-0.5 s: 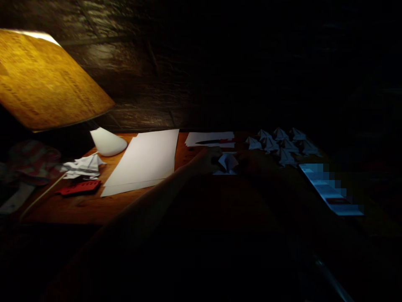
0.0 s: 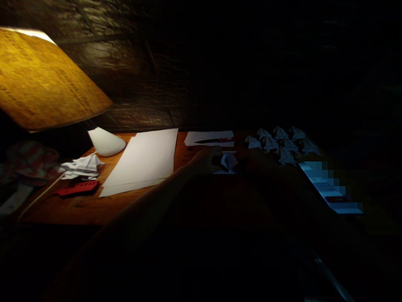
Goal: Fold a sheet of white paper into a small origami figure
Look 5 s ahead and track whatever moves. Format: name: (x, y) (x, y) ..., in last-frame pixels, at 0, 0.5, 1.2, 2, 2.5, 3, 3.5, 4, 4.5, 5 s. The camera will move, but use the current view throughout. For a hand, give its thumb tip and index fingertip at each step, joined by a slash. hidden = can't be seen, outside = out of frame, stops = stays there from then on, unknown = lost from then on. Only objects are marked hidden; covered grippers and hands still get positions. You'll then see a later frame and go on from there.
right hand: (240, 166)/(232, 166) (238, 162)/(232, 165) (231, 159)/(233, 166) (230, 160)/(231, 165) (230, 161)/(231, 165) (230, 161)/(231, 161) (230, 162)/(231, 161) (230, 162)/(230, 160) (230, 163)/(231, 161) (230, 163)/(231, 157)

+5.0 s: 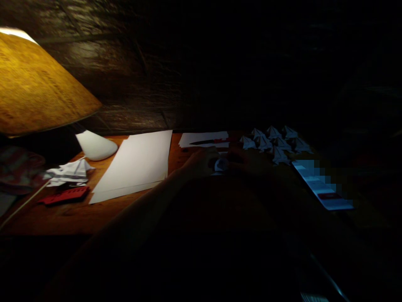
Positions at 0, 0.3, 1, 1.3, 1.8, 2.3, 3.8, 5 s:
right hand: (225, 164)/(226, 158) (226, 164)/(222, 157) (227, 164)/(224, 161) (227, 164)/(224, 162) (227, 171)/(223, 162) stops

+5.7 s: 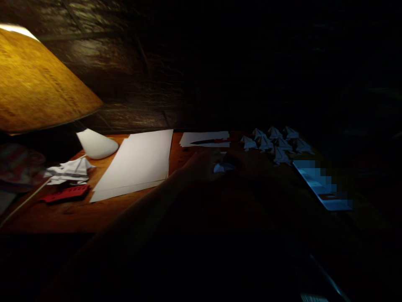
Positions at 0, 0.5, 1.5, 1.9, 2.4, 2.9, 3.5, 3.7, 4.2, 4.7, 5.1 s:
left hand: (221, 174)/(222, 166) (221, 174)/(220, 166) (220, 173)/(221, 167) (220, 173)/(220, 167) (220, 173)/(219, 167) (221, 174)/(220, 168) (220, 175)/(219, 171) (218, 175)/(221, 172) (211, 175)/(221, 172) stops
right hand: (229, 172)/(221, 159) (229, 172)/(223, 162) (227, 173)/(220, 162) (226, 174)/(221, 165) (227, 174)/(224, 167) (229, 174)/(224, 169) (229, 174)/(226, 171) stops

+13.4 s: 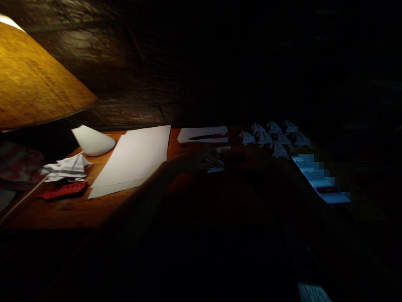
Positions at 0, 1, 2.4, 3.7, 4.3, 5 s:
left hand: (214, 165)/(221, 169) (213, 166)/(221, 169) (214, 165)/(222, 169) (214, 164)/(218, 165) (215, 160)/(219, 163) (210, 159)/(216, 160)

